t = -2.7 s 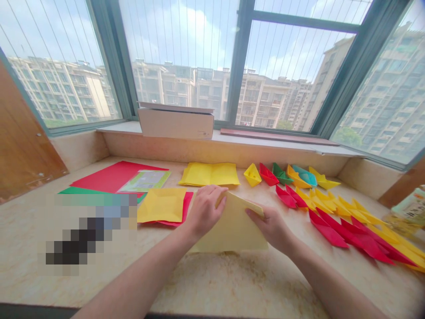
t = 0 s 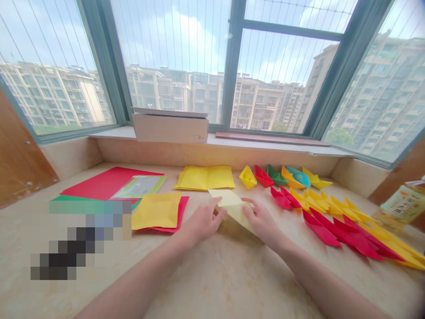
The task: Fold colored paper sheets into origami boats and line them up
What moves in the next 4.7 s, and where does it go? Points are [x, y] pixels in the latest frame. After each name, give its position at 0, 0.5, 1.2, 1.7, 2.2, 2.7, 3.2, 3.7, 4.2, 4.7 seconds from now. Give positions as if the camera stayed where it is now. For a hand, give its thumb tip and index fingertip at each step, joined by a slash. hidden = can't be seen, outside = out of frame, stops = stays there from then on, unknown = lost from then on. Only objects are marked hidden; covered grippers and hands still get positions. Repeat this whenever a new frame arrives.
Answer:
pale yellow paper sheet: [232, 211] [228, 211] [232, 224] [223, 233] [221, 239] [224, 220] [238, 211] [241, 203] [242, 204] [230, 225]
left hand: [226, 210]/[224, 199] [219, 194]/[219, 188] [228, 205]/[233, 207] [226, 202]/[225, 213] [227, 202]/[224, 211] [215, 191]/[209, 204] [226, 198]/[220, 205] [244, 224]/[241, 227] [240, 214]/[239, 221] [221, 204]/[219, 190]
right hand: [243, 205]/[240, 200] [253, 202]/[249, 194] [248, 214]/[240, 205] [246, 224]/[229, 211] [251, 225]/[226, 213] [249, 205]/[256, 182] [257, 195]/[270, 179] [246, 205]/[263, 178] [245, 210]/[251, 184] [233, 226]/[231, 200]

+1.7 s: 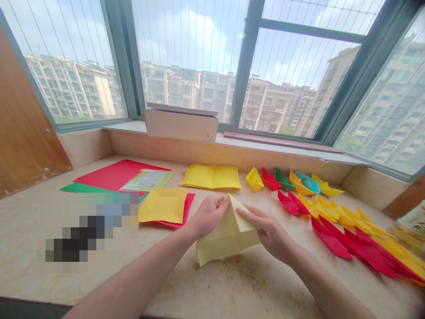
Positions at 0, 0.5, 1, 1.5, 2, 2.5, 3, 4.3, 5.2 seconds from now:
pale yellow paper sheet: [229, 232] [226, 238] [231, 220] [246, 212] [249, 204] [249, 205] [236, 225] [235, 227] [235, 232]
left hand: [233, 202]/[231, 212] [235, 202]/[231, 211] [223, 190]/[216, 202] [235, 198]/[227, 204] [251, 225]/[247, 228] [248, 215]/[246, 222] [228, 204]/[226, 189] [236, 231]/[230, 233] [229, 240]/[229, 225]
right hand: [253, 226]/[236, 211] [257, 227]/[233, 213] [258, 206]/[265, 184] [267, 197]/[280, 182] [254, 206]/[272, 181] [253, 211]/[260, 186] [238, 226]/[238, 201] [243, 225]/[240, 209] [246, 256]/[237, 246]

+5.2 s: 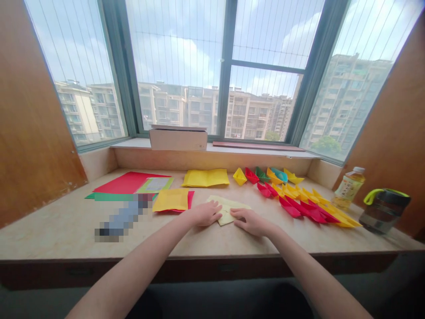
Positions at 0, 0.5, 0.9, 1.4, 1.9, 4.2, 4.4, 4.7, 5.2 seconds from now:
pale yellow paper sheet: [226, 211] [228, 207] [221, 216] [225, 216] [227, 215] [226, 197] [222, 194] [225, 194] [226, 195]
left hand: [223, 216]/[222, 209] [219, 204]/[223, 203] [214, 211]/[215, 213] [215, 230]/[213, 225] [218, 226]/[214, 221] [220, 206]/[226, 197] [216, 197]/[222, 195] [220, 199]/[224, 194] [221, 199]/[224, 197]
right hand: [234, 223]/[228, 219] [243, 204]/[236, 203] [234, 206]/[228, 202] [238, 229]/[232, 220] [246, 229]/[238, 219] [236, 196]/[232, 199] [234, 196]/[231, 194] [234, 196]/[232, 194] [236, 196]/[235, 193]

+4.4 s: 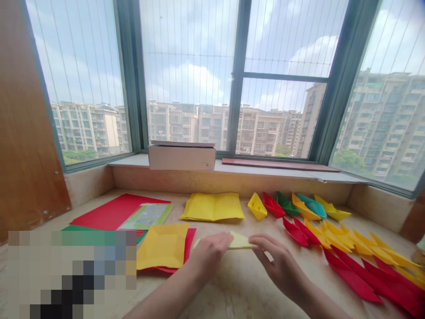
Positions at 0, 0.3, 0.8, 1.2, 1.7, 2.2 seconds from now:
pale yellow paper sheet: [236, 242] [241, 244] [244, 248] [245, 240] stops
left hand: [227, 246]/[236, 242] [234, 253]/[239, 242] [235, 255]/[241, 249] [232, 245]/[241, 234] [231, 245]/[237, 237] [232, 247]/[238, 240]
right hand: [256, 249]/[250, 244] [257, 250]/[253, 247] [259, 252]/[259, 249] [262, 246]/[263, 244] [260, 248]/[261, 246] [261, 249]/[260, 247]

